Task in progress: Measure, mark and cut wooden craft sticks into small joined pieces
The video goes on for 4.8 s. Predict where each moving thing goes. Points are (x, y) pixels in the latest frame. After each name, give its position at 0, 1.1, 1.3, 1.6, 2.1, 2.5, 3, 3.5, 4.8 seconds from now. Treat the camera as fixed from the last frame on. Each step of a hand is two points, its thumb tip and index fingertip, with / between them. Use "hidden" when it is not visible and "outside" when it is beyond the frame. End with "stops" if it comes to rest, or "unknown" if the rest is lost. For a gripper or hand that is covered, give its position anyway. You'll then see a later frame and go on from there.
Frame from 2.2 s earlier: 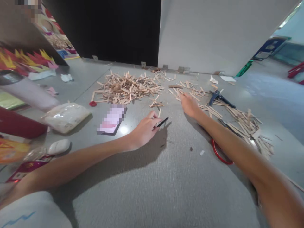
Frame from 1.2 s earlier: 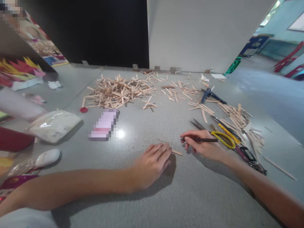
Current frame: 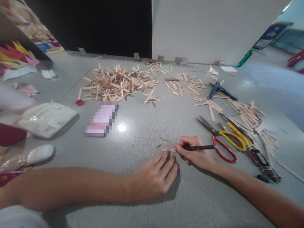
black pen: (196, 148) (195, 148) (195, 148) (195, 148) (201, 142) (201, 142) (201, 144) (204, 139) (195, 148)
wooden craft stick: (170, 150) (169, 151) (169, 151) (169, 151) (163, 151) (165, 144) (175, 149) (176, 150) (171, 148)
left hand: (173, 173)/(176, 164) (173, 174)/(176, 164) (173, 174)/(176, 164) (173, 174)/(176, 164) (174, 175)/(178, 159) (174, 174)/(176, 159) (172, 176)/(177, 161) (160, 146)/(169, 143) (171, 163)/(170, 153)
right hand: (171, 145)/(183, 154) (170, 145)/(182, 155) (171, 146)/(182, 155) (171, 146)/(183, 156) (174, 136)/(185, 147) (174, 136)/(185, 146) (173, 139)/(182, 143) (179, 131)/(186, 139) (169, 143)/(181, 152)

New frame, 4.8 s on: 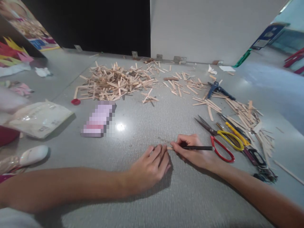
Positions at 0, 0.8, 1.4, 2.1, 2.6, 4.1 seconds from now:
black pen: (193, 148) (193, 147) (192, 148) (192, 147) (198, 142) (203, 141)
left hand: (169, 163)/(169, 153) (167, 169)/(168, 163) (166, 167)/(168, 162) (167, 166)/(167, 162) (168, 166)/(172, 158) (159, 143)/(161, 128)
right hand: (168, 143)/(179, 152) (169, 144)/(180, 154) (169, 144)/(180, 154) (169, 145)/(180, 155) (172, 139)/(182, 150) (177, 130)/(184, 138)

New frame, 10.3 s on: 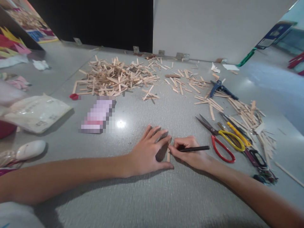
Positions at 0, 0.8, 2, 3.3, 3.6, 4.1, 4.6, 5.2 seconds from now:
black pen: (190, 149) (191, 148) (191, 148) (192, 148) (200, 142) (201, 144) (175, 116) (170, 127)
wooden craft stick: (169, 154) (169, 153) (169, 154) (169, 153) (169, 146) (166, 144) (168, 148) (173, 145)
left hand: (174, 171)/(171, 138) (174, 171)/(171, 138) (174, 171)/(172, 139) (173, 170)/(171, 138) (166, 145)/(170, 134) (154, 135)/(162, 122) (154, 140)/(167, 141) (157, 142)/(168, 141)
right hand: (168, 146)/(181, 155) (169, 145)/(181, 154) (167, 144)/(179, 155) (169, 144)/(181, 154) (175, 134)/(183, 145) (174, 134)/(180, 140) (178, 132)/(182, 115) (192, 126)/(190, 130)

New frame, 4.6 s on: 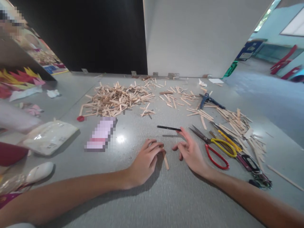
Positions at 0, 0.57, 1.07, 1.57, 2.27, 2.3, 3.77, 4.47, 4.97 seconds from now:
black pen: (170, 129) (166, 139) stops
wooden craft stick: (166, 160) (170, 156) (170, 156) (171, 156) (169, 155) (168, 155) (170, 154) (166, 154) (167, 155)
slim yellow and black craft knife: hidden hidden hidden (189, 135) (193, 137) (194, 139) (193, 153) (189, 135) (189, 137)
left hand: (153, 153)/(165, 153) (156, 155)/(167, 153) (156, 151)/(162, 148) (156, 156)/(167, 143) (161, 165)/(178, 158) (161, 165)/(176, 155) (169, 174)/(174, 159) (160, 149)/(162, 153) (159, 151)/(160, 157)
right hand: (174, 143)/(177, 127) (187, 136)/(185, 141) unknown

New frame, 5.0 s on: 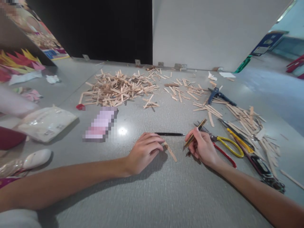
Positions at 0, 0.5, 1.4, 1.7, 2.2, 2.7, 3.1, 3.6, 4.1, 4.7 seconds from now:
slim yellow and black craft knife: (195, 134) (194, 134) (194, 135) (191, 149) (196, 158) (195, 153) (193, 154) (194, 161) (194, 161) (195, 162)
left hand: (161, 146)/(162, 152) (160, 144)/(163, 151) (163, 144)/(166, 147) (162, 152)/(169, 152) (159, 156)/(166, 154) (160, 157)/(167, 155) (161, 157)/(167, 154) (161, 163)/(167, 156) stops
right hand: (190, 125)/(186, 142) (188, 127)/(184, 141) (189, 128)/(182, 143) (178, 145)/(173, 144) (178, 149)/(177, 157) (176, 144)/(178, 157) (175, 146)/(180, 159) (175, 150)/(177, 160) (176, 149)/(181, 162) (176, 149)/(182, 161)

